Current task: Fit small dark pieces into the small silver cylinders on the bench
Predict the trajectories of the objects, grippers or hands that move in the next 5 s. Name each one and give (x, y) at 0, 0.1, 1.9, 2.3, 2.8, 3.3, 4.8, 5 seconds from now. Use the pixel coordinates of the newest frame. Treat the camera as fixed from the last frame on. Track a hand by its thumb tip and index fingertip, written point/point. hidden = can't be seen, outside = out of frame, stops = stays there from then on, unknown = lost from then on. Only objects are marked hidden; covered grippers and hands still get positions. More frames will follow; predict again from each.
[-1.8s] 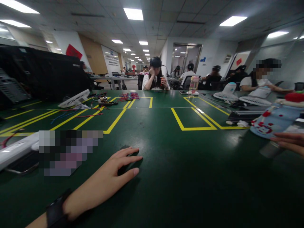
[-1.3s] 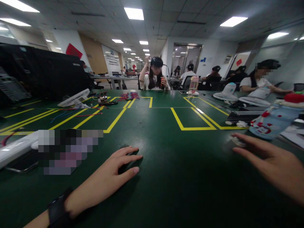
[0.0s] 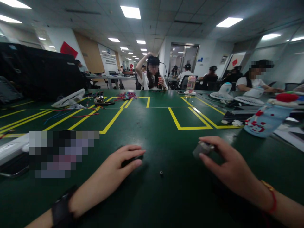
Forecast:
small silver cylinder: (201, 150) (231, 144) hidden (177, 161) (164, 167) (168, 170) (240, 146) (240, 146)
small dark ring-shaped piece: (161, 173) (161, 173) hidden hidden (164, 162) hidden hidden hidden
left hand: (141, 162)/(147, 153) (129, 160)/(133, 150) (127, 166)/(132, 155) (137, 161)/(137, 154) (163, 161)/(168, 165) (155, 171)/(158, 171) (132, 163)/(138, 159) (133, 163)/(139, 160)
right hand: (205, 156)/(202, 141) (229, 147)/(231, 135) unknown

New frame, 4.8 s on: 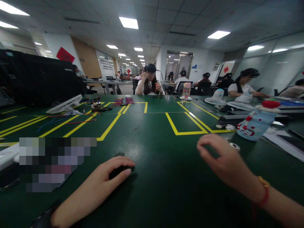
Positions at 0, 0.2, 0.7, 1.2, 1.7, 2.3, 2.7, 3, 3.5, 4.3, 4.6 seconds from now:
small silver cylinder: (234, 148) (234, 148) (234, 148) (230, 152) (168, 175) (161, 174) (174, 173) (168, 175) (233, 152) (237, 153) (237, 153)
small dark ring-shaped piece: hidden hidden hidden hidden hidden (161, 167) (159, 171) (158, 174) (156, 179) hidden hidden
left hand: (131, 171)/(136, 166) (132, 170)/(137, 167) (132, 170)/(137, 167) (132, 172)/(137, 169) (138, 171)/(143, 164) (159, 161)/(163, 163) (150, 180)/(156, 176) (155, 181)/(162, 174) (120, 185)/(128, 162) (122, 188)/(129, 164) (124, 186)/(131, 164)
right hand: (201, 151)/(199, 148) (240, 139)/(242, 140) (237, 146)/(238, 145) (235, 152)/(233, 144) (174, 179)/(166, 162) (163, 184)/(160, 162) (177, 181)/(170, 164) (171, 183)/(164, 165) (231, 154)/(231, 143) (204, 152)/(200, 150) (252, 145)/(248, 147)

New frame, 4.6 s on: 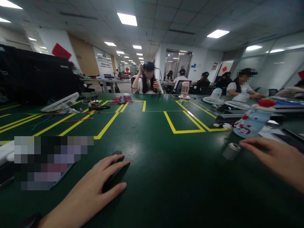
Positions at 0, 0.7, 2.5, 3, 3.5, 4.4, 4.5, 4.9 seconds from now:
small silver cylinder: (231, 151) (231, 151) (231, 151) (231, 151) (231, 151) (157, 173) (158, 174) (166, 170)
small dark ring-shaped piece: hidden hidden hidden hidden hidden hidden (161, 165) (152, 178)
right hand: (248, 143)/(244, 145) (236, 145)/(237, 145) unknown

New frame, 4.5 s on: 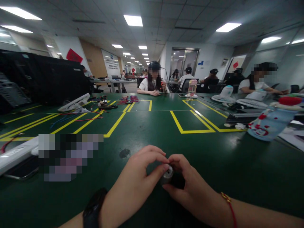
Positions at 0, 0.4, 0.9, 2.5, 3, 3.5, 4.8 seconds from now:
small silver cylinder: (167, 174) (175, 171) (264, 154) (261, 152) (261, 152) (233, 146) (185, 170)
small dark ring-shaped piece: (169, 165) (160, 178) stops
left hand: (164, 164)/(171, 164) (156, 178)/(162, 171) (123, 160)/(127, 154) (126, 163)/(131, 156) (126, 164)/(131, 157) (129, 162)/(132, 157) (148, 173)/(153, 160)
right hand: (169, 186)/(166, 162) (180, 179)/(175, 159) (254, 151)/(264, 143) unknown

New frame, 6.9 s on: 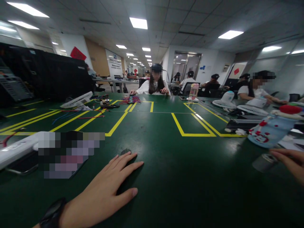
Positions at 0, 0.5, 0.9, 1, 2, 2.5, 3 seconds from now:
small silver cylinder: (265, 163) (265, 163) (239, 164) (231, 164) (176, 167) (205, 158) (258, 160)
small dark ring-shaped piece: hidden hidden hidden hidden (163, 159) (163, 173) (163, 173)

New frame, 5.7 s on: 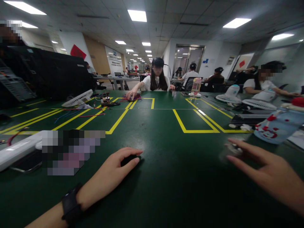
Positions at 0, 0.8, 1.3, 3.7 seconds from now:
small silver cylinder: hidden (171, 164) (185, 160) (255, 153)
small dark ring-shaped piece: hidden (166, 152) (163, 171) hidden
left hand: (139, 159)/(144, 153) (165, 154)/(168, 155) (156, 168)/(161, 157) (137, 168)/(144, 156)

